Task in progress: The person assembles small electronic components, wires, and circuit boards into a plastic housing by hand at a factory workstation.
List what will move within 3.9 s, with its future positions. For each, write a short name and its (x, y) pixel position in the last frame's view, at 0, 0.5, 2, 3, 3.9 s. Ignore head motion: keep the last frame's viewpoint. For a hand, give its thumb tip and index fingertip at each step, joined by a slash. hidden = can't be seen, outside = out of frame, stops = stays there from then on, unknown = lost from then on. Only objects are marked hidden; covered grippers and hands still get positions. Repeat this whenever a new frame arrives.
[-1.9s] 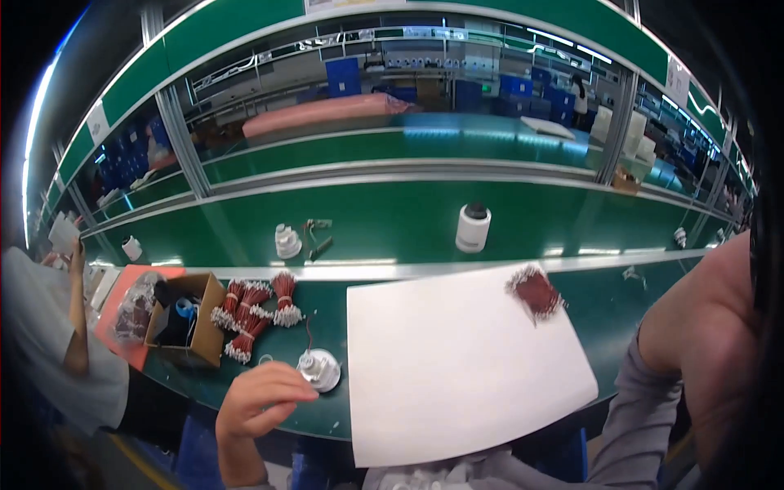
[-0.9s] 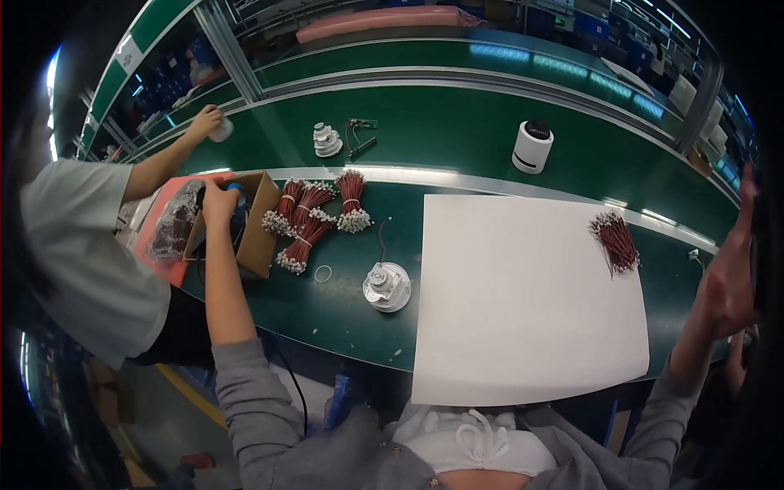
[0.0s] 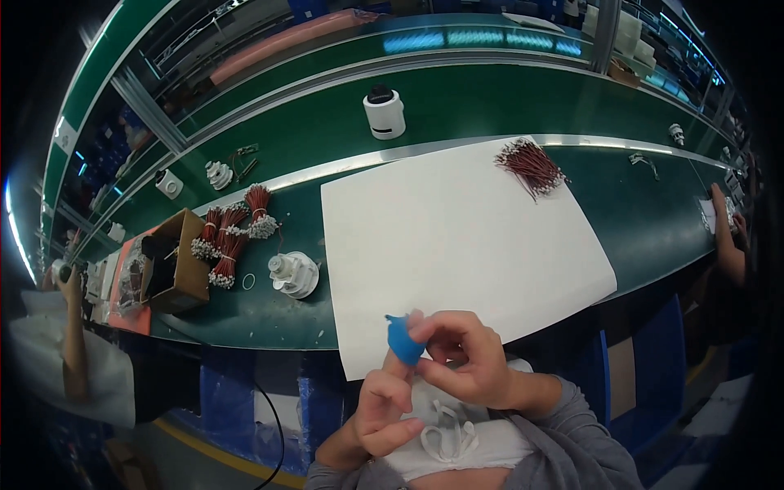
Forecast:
left hand: (421, 422)/(401, 402) (390, 339)/(388, 256) (487, 380)/(493, 369) (492, 379)/(500, 364) (479, 377)/(490, 357)
right hand: (412, 367)/(418, 344) (406, 367)/(405, 364) (419, 383)/(415, 366) (447, 393)/(441, 384) (432, 388)/(436, 354)

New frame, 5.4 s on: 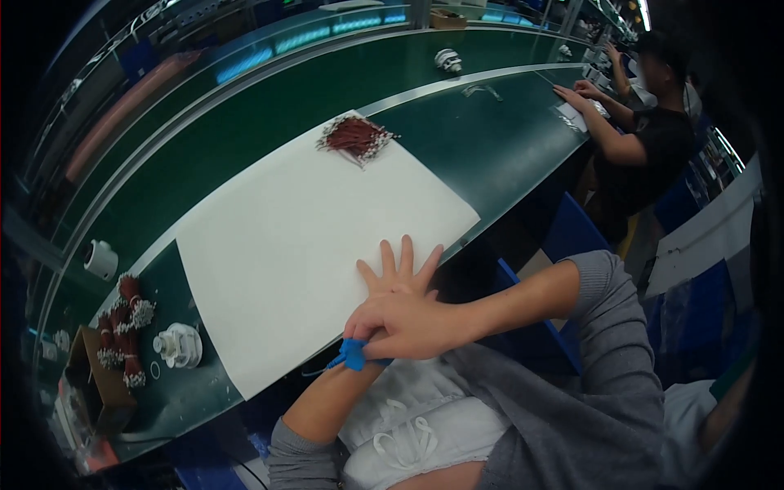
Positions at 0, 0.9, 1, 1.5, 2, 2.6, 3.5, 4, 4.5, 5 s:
white plastic motor housing: (179, 347) (179, 347) (179, 347) (179, 347) (179, 347) (175, 363) (235, 319) (238, 315) (238, 315) (246, 324)
wired pair of green circuit boards: (480, 91) (475, 87) (472, 86) (473, 125) (485, 139) (398, 153) (312, 221) stops
left hand: (432, 292)/(436, 243) (320, 277)/(302, 251) (316, 275)/(300, 252) (314, 286)/(302, 261) (205, 356)/(183, 331) (167, 382)/(151, 366) (239, 310)/(202, 288) (249, 338)/(208, 301) (239, 350)/(204, 317) (258, 350)/(220, 310)
right hand: (363, 351)/(357, 342) (488, 95)/(495, 94) (489, 96)/(494, 96) (495, 111)/(493, 105) (486, 127)/(475, 125) (436, 144)/(387, 105) (340, 169)/(338, 156) (320, 142)/(321, 139) (347, 125)/(344, 124) (288, 312)/(288, 311)

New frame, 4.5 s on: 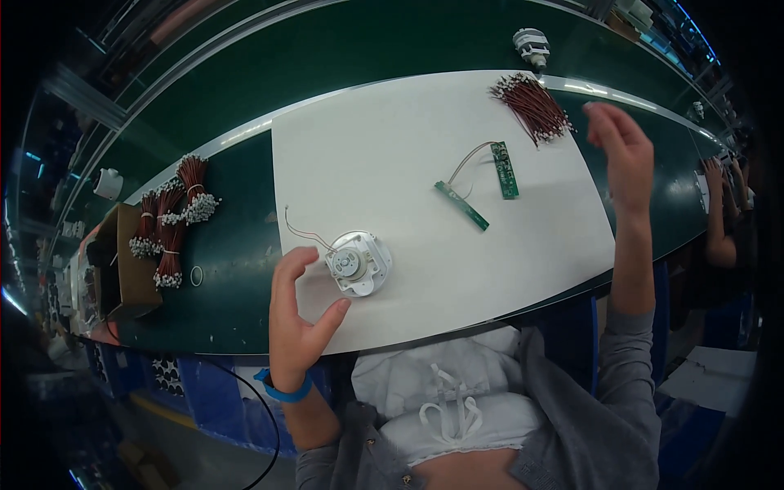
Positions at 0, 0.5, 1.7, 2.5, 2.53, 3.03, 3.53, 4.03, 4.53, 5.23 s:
white plastic motor housing: (358, 263) (363, 276) (396, 297) (400, 302) (400, 302) (404, 302) stops
left hand: (341, 305)/(309, 249) (366, 313)/(337, 249) (401, 334)/(379, 262) (405, 345)/(386, 271) (406, 345)/(386, 272) (412, 338)/(394, 278) (415, 335)/(401, 278) (414, 340)/(398, 282) (412, 349)/(393, 282) (412, 341)/(400, 283)
right hand: (589, 115)/(580, 108) (433, 290)/(429, 285) (434, 290)/(435, 280) (439, 289)/(441, 281) (439, 290)/(441, 282) (444, 296)/(451, 290) (448, 288)/(454, 287) (451, 296)/(446, 291) (450, 299)/(448, 291) (452, 299)/(457, 292)

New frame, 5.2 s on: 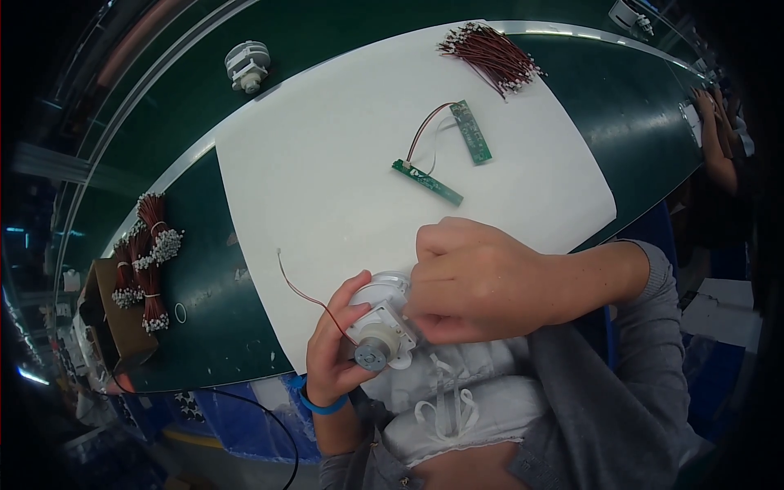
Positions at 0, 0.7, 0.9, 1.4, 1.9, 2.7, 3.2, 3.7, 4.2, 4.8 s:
white plastic motor housing: (380, 327) (375, 342) (377, 340) (382, 328) (302, 370) (300, 371) (333, 323) (307, 311) stops
wired pair of green circuit boards: (447, 154) (447, 154) (447, 154) (447, 154) (447, 154) (447, 154) (447, 154) (447, 157) (460, 195) (415, 210)
white plastic motor housing: (247, 66) (247, 66) (247, 66) (247, 66) (247, 66) (182, 301) (178, 274) stops
red and black connector wire: hidden (399, 335) (394, 332) (381, 324) (370, 316) (362, 325) (381, 263) (406, 270) (449, 264) (437, 249)
left hand: (396, 362)/(368, 303) (386, 390)/(356, 315) (392, 389)/(359, 316) (405, 372)/(369, 299) (345, 387)/(302, 342) (345, 389)/(310, 343) (350, 346)/(305, 295) (437, 290)/(447, 270) (427, 273)/(432, 266) (424, 256)/(423, 250)
right hand: (429, 315)/(433, 311) (420, 338)/(426, 324) (416, 342)/(425, 327) (424, 334)/(426, 324) (153, 132)/(132, 100) (181, 279)/(200, 278) (337, 224)/(321, 210) (480, 145)/(480, 117) (522, 170)/(488, 142) (464, 251)/(444, 198)

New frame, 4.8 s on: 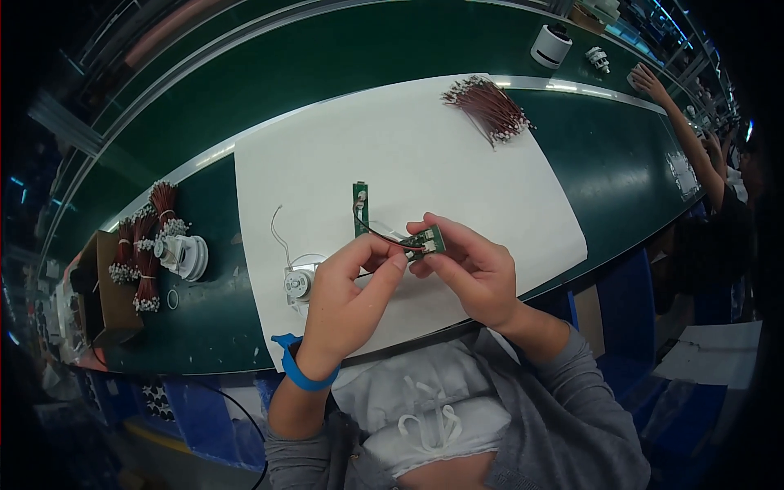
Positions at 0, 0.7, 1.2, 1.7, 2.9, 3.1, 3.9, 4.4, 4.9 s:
wired pair of green circuit boards: (397, 229) (391, 237) (387, 235) (386, 238) (383, 237) (393, 246) (396, 248) (382, 263) (354, 250)
red and black connector wire: (408, 254) (397, 265) (382, 267) (369, 269) (334, 285) (338, 283) (354, 274) (332, 276) (344, 277)
left hand: (398, 259)/(398, 256) (395, 265)/(397, 259) (394, 262)/(397, 256) (298, 232)/(278, 205) (371, 262)/(370, 253) (378, 258)/(378, 250) (381, 260)/(375, 259) (360, 273)/(354, 274) (277, 316)/(229, 269)
right hand: (431, 261)/(419, 217) (421, 267)/(409, 226) (418, 269)/(408, 235) (425, 266)/(415, 228) (412, 261)/(400, 231) (407, 263)/(398, 233) (410, 265)/(398, 239) (396, 274)/(375, 253) (376, 345)/(356, 296)

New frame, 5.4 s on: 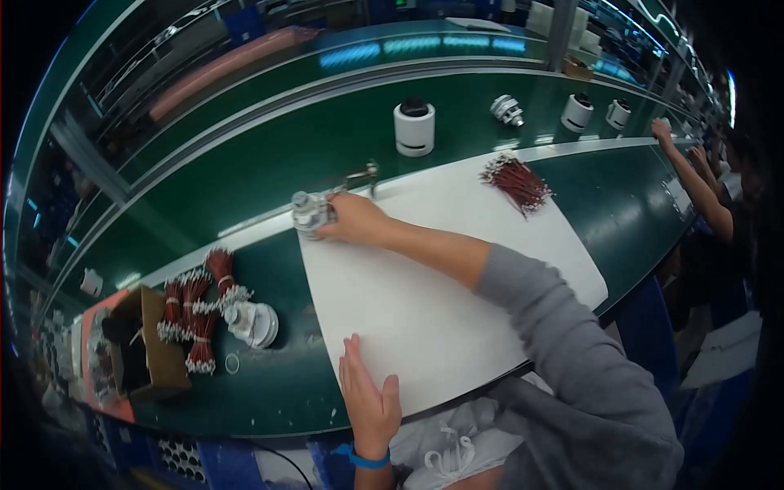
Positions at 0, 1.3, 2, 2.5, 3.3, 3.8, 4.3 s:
white plastic motor housing: (314, 213) (316, 166) stops
wired pair of green circuit boards: (361, 179) (339, 177) stops
white plastic motor housing: (507, 110) (447, 303) (448, 317) (444, 306) (448, 318) (440, 317) (436, 311)
left hand: (393, 375)/(347, 342) (411, 377)/(370, 344) (447, 336)/(405, 305) (442, 319)/(401, 294) (441, 330)/(412, 300) (441, 329)/(405, 302) (443, 325)/(395, 301)
right hand: (318, 236)/(330, 216) (451, 313)/(429, 296) (497, 195)/(496, 193) (504, 180)/(502, 179) (468, 307)/(469, 300) (460, 316)/(458, 310) (456, 305)/(452, 311)

